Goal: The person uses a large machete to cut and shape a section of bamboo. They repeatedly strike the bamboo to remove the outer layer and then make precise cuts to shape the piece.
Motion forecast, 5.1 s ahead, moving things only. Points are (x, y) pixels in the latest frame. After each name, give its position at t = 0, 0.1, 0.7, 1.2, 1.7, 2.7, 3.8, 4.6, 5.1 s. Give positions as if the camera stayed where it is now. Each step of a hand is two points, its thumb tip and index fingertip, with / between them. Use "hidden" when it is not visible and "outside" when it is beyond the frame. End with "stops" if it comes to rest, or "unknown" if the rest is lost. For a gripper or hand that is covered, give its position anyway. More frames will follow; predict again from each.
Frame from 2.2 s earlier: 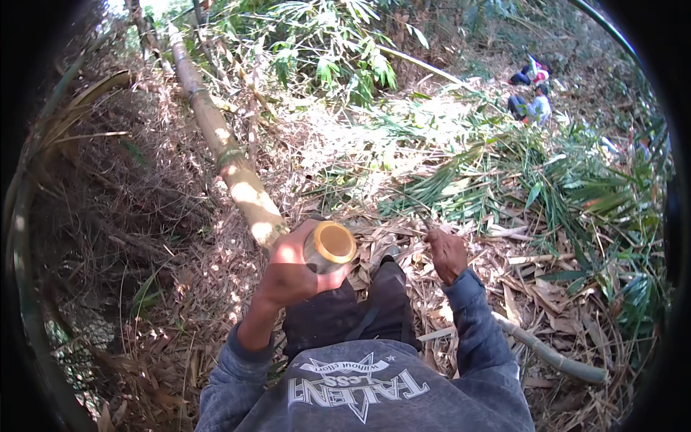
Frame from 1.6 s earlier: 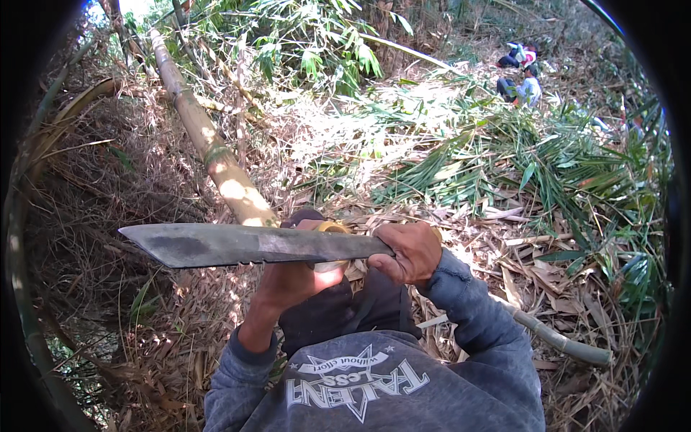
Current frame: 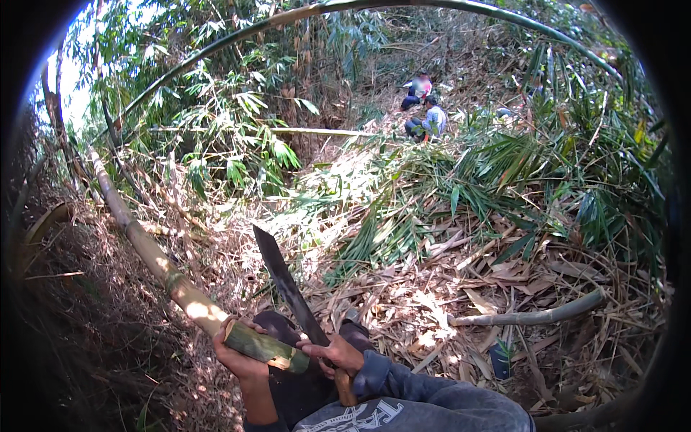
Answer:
machete with wooden handle: (301, 312) (299, 313) (320, 306) (318, 309) (317, 308) (325, 297) (355, 306) (369, 303) (365, 316)
short green bamboo section: (266, 348) (263, 347) (272, 333) (281, 342) (285, 335) (298, 299) (326, 299) (343, 301) (330, 309)
left hand: (220, 327)/(233, 316) (218, 328)/(231, 317) (221, 326)/(228, 310) (237, 340)/(242, 329) (234, 320)/(250, 319) (266, 280)/(280, 270) (308, 289)/(294, 264) (334, 296)/(320, 272) (321, 288)/(307, 276)
right hand: (305, 348)/(298, 343) (303, 350)/(296, 346) (314, 328)/(320, 345) (318, 322)/(317, 343) (315, 316)/(309, 336) (326, 300)/(317, 315) (359, 308)/(336, 321) (377, 308)/(353, 325) (362, 325)/(349, 330)

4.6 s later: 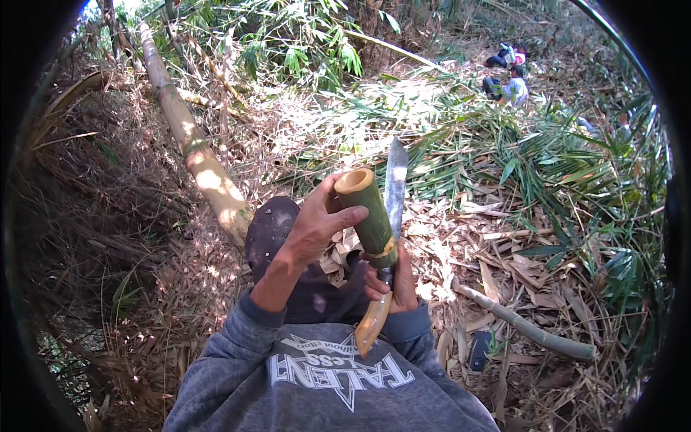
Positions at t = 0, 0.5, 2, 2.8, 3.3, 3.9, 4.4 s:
machete with wooden handle: (394, 232) (385, 246) (304, 227) (436, 195) (298, 241) (295, 251) (298, 236)
short green bamboo section: (369, 219) (351, 222) (324, 255) (309, 277) (312, 264) (311, 271) (306, 265)
left hand: (365, 210)/(357, 177) (352, 195)/(340, 177) (321, 220)/(348, 229) (331, 262)/(341, 233) (312, 227)/(327, 228) (331, 247)/(341, 236) (327, 268)/(329, 234)
right hand: (400, 242)/(368, 249) (378, 254)/(362, 253) (365, 254)/(384, 224) (437, 221)/(440, 227) (376, 264)/(397, 241) (361, 276)/(384, 244) (369, 254)/(387, 237)

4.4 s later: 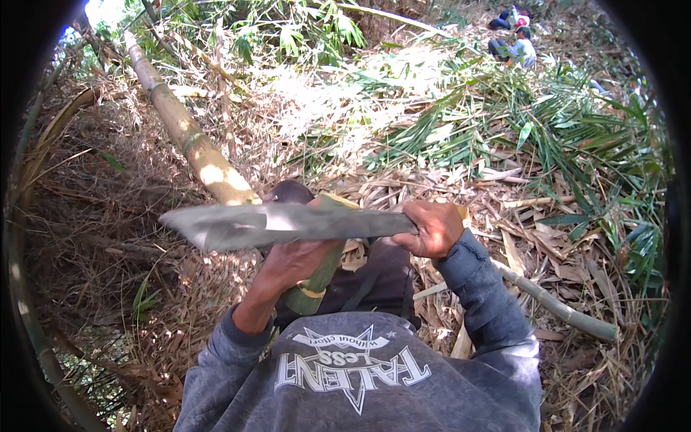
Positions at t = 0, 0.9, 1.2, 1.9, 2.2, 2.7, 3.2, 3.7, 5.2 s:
machete with wooden handle: (313, 224) (312, 242) (312, 244) (467, 206) (307, 245) (302, 259) (453, 178) (302, 256) (302, 261)
short green bamboo section: (322, 257) (331, 266) (326, 268) (312, 256) (314, 269) (314, 279) (303, 267) (313, 279) (308, 284)
left hand: (344, 258)/(345, 220) (343, 246)/(356, 218) (347, 243)/(354, 224) (327, 230)/(333, 215) (312, 244)/(329, 211) (311, 281)/(319, 236) (328, 243)/(335, 231) (310, 282)/(314, 239) (308, 286)/(312, 243)
right hand: (391, 238)/(409, 218) (385, 266)/(411, 235) (380, 267)/(408, 239) (466, 228)/(467, 221) (390, 264)/(414, 231) (375, 275)/(399, 238) (466, 216)/(459, 229) (373, 275)/(403, 246) (372, 275)/(395, 239)

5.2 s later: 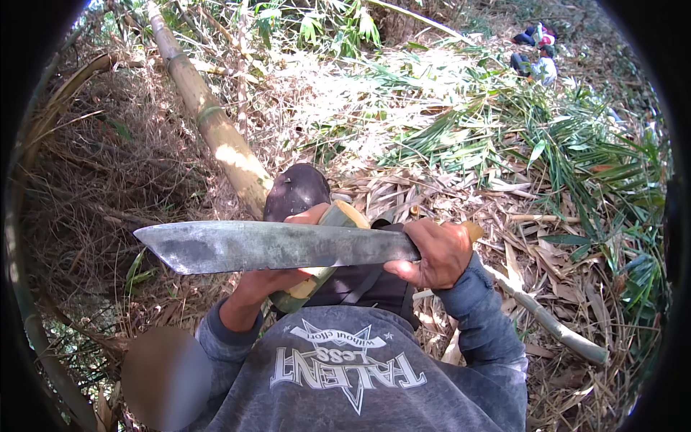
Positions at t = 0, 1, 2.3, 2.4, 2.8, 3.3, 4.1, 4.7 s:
machete with wooden handle: (309, 246) (312, 233) (464, 175) (457, 170) (308, 234) (298, 244) (359, 186) (309, 243)
short green bamboo section: (314, 270) (318, 258) (309, 249) (317, 248) (316, 258) (311, 266) (321, 238) (314, 266)
left hand: (314, 273)/(322, 228) (334, 247)/(335, 205) (330, 235)/(325, 223) (337, 221)/(336, 215) (324, 240)/(335, 206) (316, 254)/(322, 214) (347, 222)/(342, 195) (315, 256)/(325, 223)
right hand: (381, 267)/(407, 232) (394, 258)/(421, 232) (472, 212)/(469, 218) (468, 218)/(459, 225) (388, 259)/(414, 233) (379, 262)/(403, 233) (425, 244)/(433, 227) (382, 263)/(409, 230)

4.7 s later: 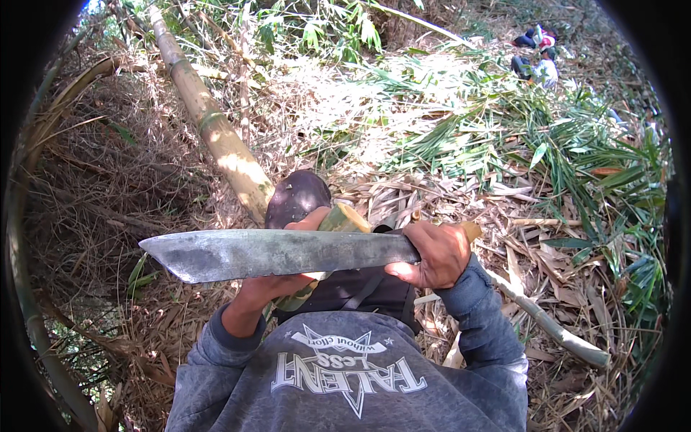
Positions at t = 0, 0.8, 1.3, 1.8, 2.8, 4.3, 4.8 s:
machete with wooden handle: (310, 251) (481, 196) (309, 236) (303, 247) (301, 250) (293, 259) (461, 200)
short green bamboo section: (314, 272) (313, 245) (314, 261) (310, 268) (309, 272) (307, 263) (298, 255)
left hand: (315, 263)/(326, 231) (328, 236)/(328, 219) (340, 250)/(338, 209) (336, 254)/(339, 218) (320, 262)/(329, 229) (324, 263)/(330, 226) (322, 234)/(324, 221)
right hand: (381, 270)/(408, 238) (471, 215)/(465, 222) (384, 262)/(415, 239) (375, 267)/(406, 241) (374, 270)/(405, 244) (372, 270)/(401, 239) (467, 223)/(463, 228)

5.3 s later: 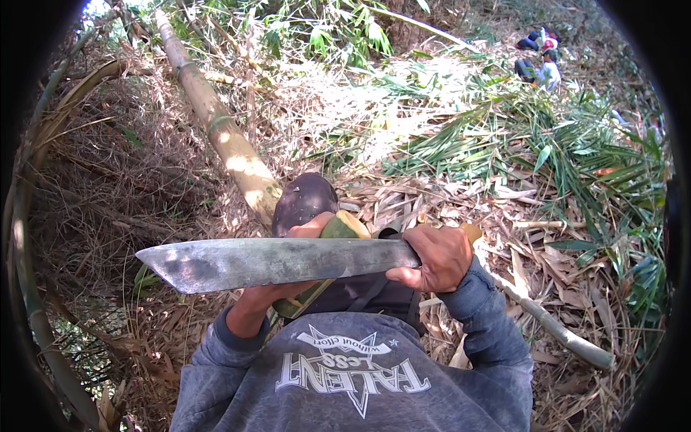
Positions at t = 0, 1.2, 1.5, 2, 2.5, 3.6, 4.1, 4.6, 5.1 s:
machete with wooden handle: (309, 259) (314, 248) (313, 251) (397, 191) (322, 250) (316, 236) (309, 245) (394, 196) (313, 225)
short green bamboo section: (321, 265) (320, 266) (321, 266) (327, 250) (329, 260) (325, 259) (318, 265) (328, 244) (330, 247)
left hand: (328, 273)/(329, 224) (343, 260)/(345, 232) (339, 265)/(337, 224) (354, 242)/(349, 225) (339, 261)/(340, 221) (340, 254)/(351, 230) (333, 256)/(332, 228) (358, 229)/(343, 209) (353, 250)/(353, 223)
right hand: (382, 275)/(413, 245) (382, 271)/(415, 247) (380, 272)/(407, 243) (433, 236)/(440, 239) (391, 273)/(417, 248) (387, 264)/(416, 244) (385, 259)/(406, 238) (431, 246)/(436, 244) (376, 262)/(404, 245)

